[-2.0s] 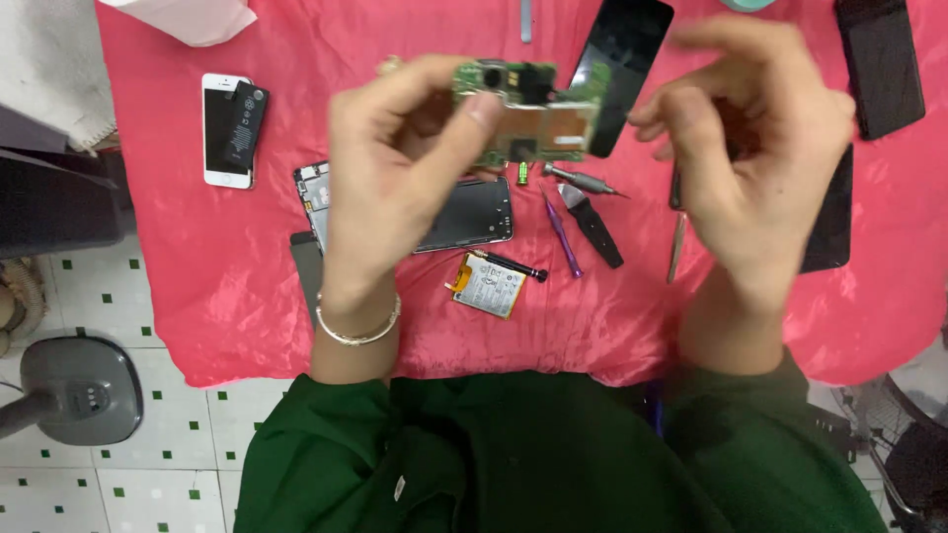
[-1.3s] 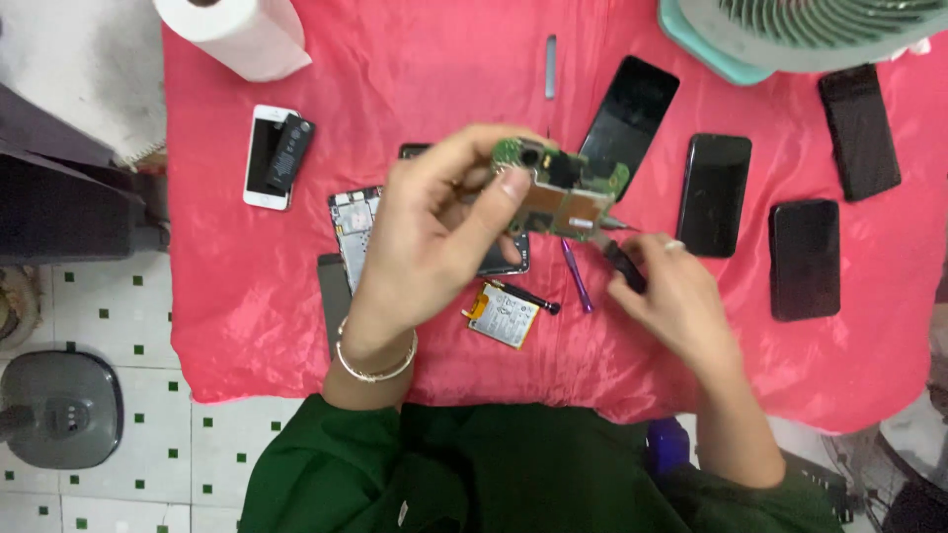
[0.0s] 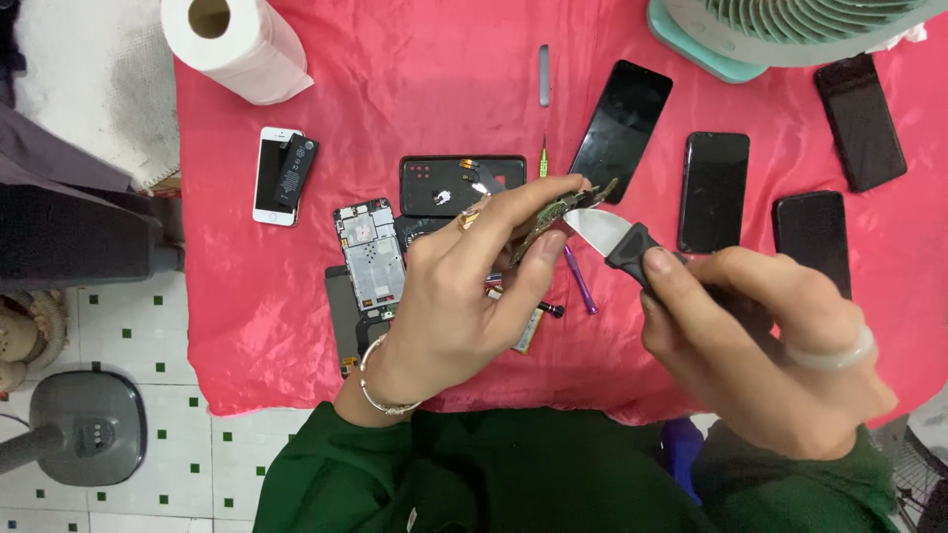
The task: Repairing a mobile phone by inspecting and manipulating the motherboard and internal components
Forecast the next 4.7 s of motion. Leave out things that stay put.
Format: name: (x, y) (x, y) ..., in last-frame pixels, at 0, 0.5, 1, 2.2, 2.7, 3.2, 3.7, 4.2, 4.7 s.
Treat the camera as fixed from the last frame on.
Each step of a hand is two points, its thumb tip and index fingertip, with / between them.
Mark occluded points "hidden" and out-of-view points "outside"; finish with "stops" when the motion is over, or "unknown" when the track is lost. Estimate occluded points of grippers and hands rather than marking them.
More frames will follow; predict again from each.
green phone motherboard: (560, 216) (578, 210) (579, 211) (615, 236) (600, 227) (609, 236) (615, 240) (603, 241) (601, 216)
black-handled pry knife: (659, 269) (672, 300) (669, 320) hidden (737, 251) (731, 335) (747, 341) (785, 314) (726, 321)
small black camera module: hidden hidden hidden (582, 206) (567, 201) (589, 223) (599, 227) (606, 228) (586, 202)
left hand: (554, 233)/(573, 185) (585, 226)/(584, 181) (578, 227)/(581, 184) (576, 251)/(594, 196) (565, 240)/(576, 184) (583, 253)/(594, 204) (590, 260)/(602, 217) (600, 257)/(611, 216) (579, 242)/(578, 192)
right hand: (663, 290)/(648, 258) (658, 309)/(658, 278) (634, 321)/(642, 285) (685, 225)/(676, 217) (726, 245)/(717, 229) (720, 311)/(740, 312) (722, 399)/(729, 300) (734, 343)/(735, 285) (682, 292)/(689, 260)

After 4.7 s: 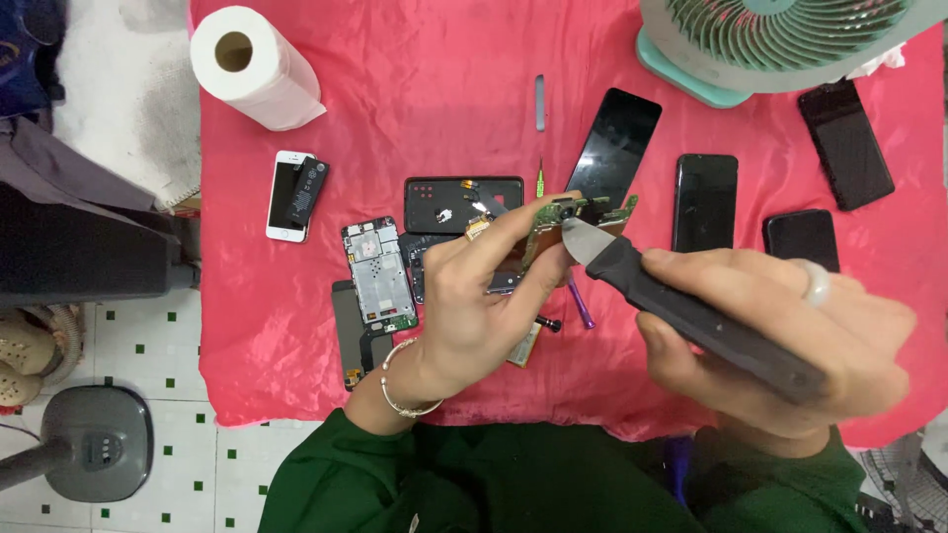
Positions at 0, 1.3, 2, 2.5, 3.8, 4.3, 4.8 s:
green phone motherboard: (581, 222) (560, 242) (590, 260) (567, 211) (599, 196) (606, 203) (603, 205)
black-handled pry knife: (689, 312) (686, 268) (601, 297) stops
small black camera module: (567, 210) (523, 217) (557, 244) (540, 204) hidden hidden hidden
left hand: (562, 247)/(559, 201) (537, 247)/(525, 236) (568, 271)/(551, 235) (550, 229)/(533, 198) (553, 235)/(562, 195) (560, 244)/(537, 218) (550, 250)/(527, 202)
right hand: (653, 289)/(658, 259) (658, 271)/(649, 244) (595, 275)/(609, 243) (566, 198)/(576, 206) (601, 203)/(600, 187) (603, 222)/(614, 202) (601, 222)/(604, 213)

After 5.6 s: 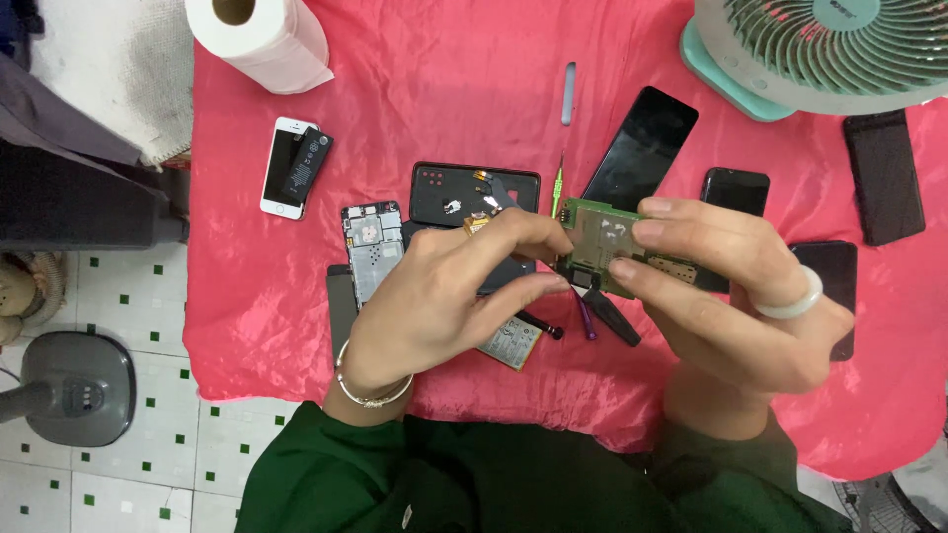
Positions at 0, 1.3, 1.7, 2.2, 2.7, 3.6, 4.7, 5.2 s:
green phone motherboard: (628, 252) (612, 250) (607, 241) (596, 246) (595, 235) (603, 277) (619, 277) (611, 267)
left hand: (564, 287)/(563, 244) (571, 287)/(552, 263) (566, 278)/(549, 258) (555, 277)/(533, 263) (574, 299)/(536, 284) (541, 323)/(529, 280) (541, 244)/(538, 218) (540, 249)/(548, 229)
right hand: (626, 265)/(621, 265) (622, 254)/(607, 254) (620, 239)/(603, 249) (581, 247)/(579, 252) (594, 247)/(588, 243) (632, 268)/(639, 249) (637, 259)/(648, 200) (630, 236)/(642, 188)

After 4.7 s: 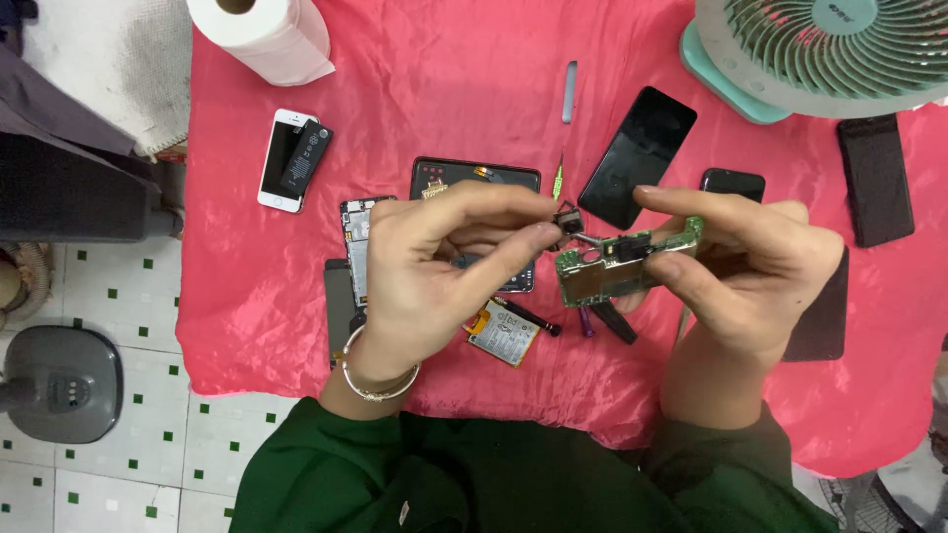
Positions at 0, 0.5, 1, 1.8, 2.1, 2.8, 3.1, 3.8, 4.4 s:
green phone motherboard: (625, 266) (617, 257) (647, 260) (613, 261) (609, 258) (609, 255) stops
small black camera module: (569, 221) (578, 229) (563, 221) (570, 238) (569, 235) (567, 235) (567, 236) (562, 238) (534, 187)
left hand: (550, 231)/(548, 205) (550, 236)/(558, 216) (547, 229)/(537, 191) (562, 233)/(570, 212) (562, 235)/(566, 199) (561, 231)/(563, 206) (562, 232)/(564, 202) (559, 231)/(563, 190) (518, 174)/(561, 141)
right hand: (644, 248)/(655, 190) (636, 227)/(648, 179) (686, 226)/(680, 181) (627, 230)/(640, 174) (627, 227)/(638, 171) (625, 214)/(631, 169) (628, 212)/(628, 170) (626, 208)/(632, 168) (631, 223)/(652, 200)

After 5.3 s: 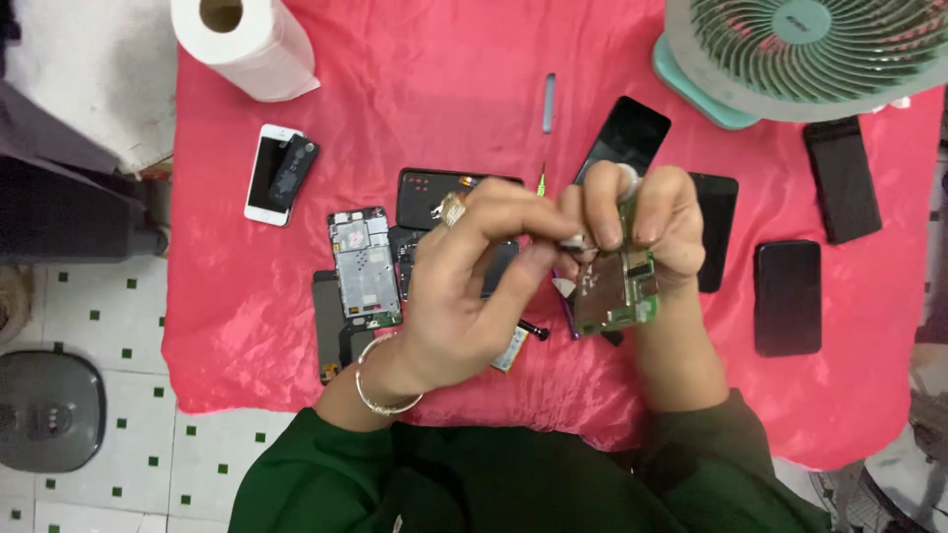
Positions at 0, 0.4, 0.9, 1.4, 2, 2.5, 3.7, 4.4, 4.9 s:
green phone motherboard: (615, 278) (641, 293) (624, 274) (642, 247) (611, 249) (614, 244) (609, 238) stops
small black camera module: (572, 243) (614, 284) (592, 272) (563, 243) (574, 253) (571, 250) (568, 244) (564, 248) (561, 248)
left hand: (547, 244)/(564, 228) (588, 281)/(604, 277) (572, 267)/(595, 247) (544, 241)/(565, 214) (558, 252)/(579, 231) (548, 247)/(579, 232) (555, 239)/(567, 205) (555, 239)/(563, 197) (555, 234)/(556, 208)
right hand: (657, 242)/(645, 238) (664, 255)/(660, 261) (651, 239)/(644, 239) (653, 242)/(699, 184) (618, 249)/(656, 195) (618, 233)/(643, 177) (611, 229)/(633, 170) (599, 224)/(626, 165) (592, 227)/(624, 169)

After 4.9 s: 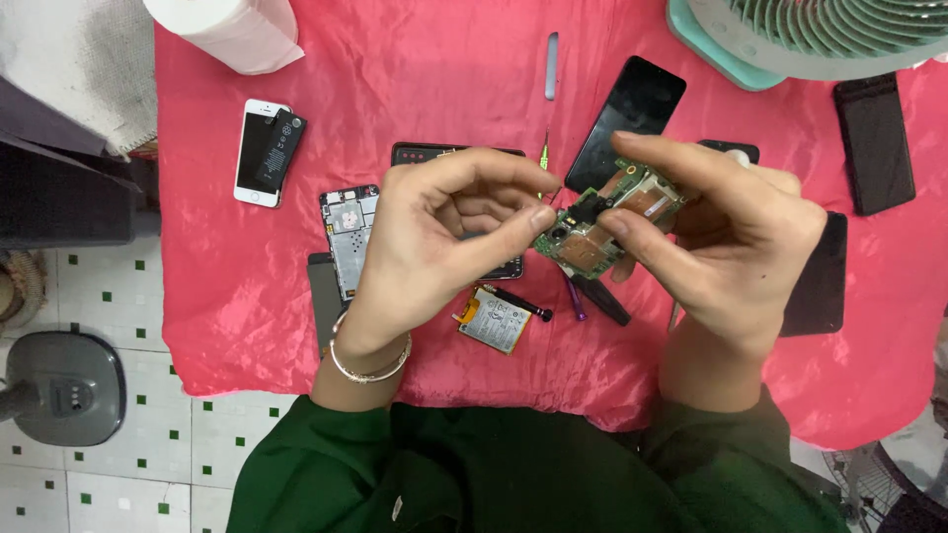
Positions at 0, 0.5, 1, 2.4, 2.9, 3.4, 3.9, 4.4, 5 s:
green phone motherboard: (610, 219) (627, 209) (626, 208) (608, 225) (616, 231) (616, 227) (619, 232) (614, 242) (612, 267)
small black camera module: (558, 232) (575, 217) (573, 198) (563, 209) (568, 216) (573, 210) (574, 218) (571, 227) (566, 253)
left hand: (552, 217)/(553, 187) (553, 218)/(573, 164) (547, 210)/(549, 138) (537, 207)/(569, 187) (542, 213)/(575, 198) (545, 211)/(570, 202) (549, 216)/(573, 207) (541, 222)/(572, 219) (525, 283)/(566, 242)
right hand: (594, 207)/(630, 140) (622, 189)/(671, 125) (624, 181)/(690, 131) (621, 199)/(689, 158) (631, 207)/(698, 167) (632, 202)/(694, 158) (633, 206)/(689, 162) (630, 215)/(685, 166) (627, 238)/(691, 190)

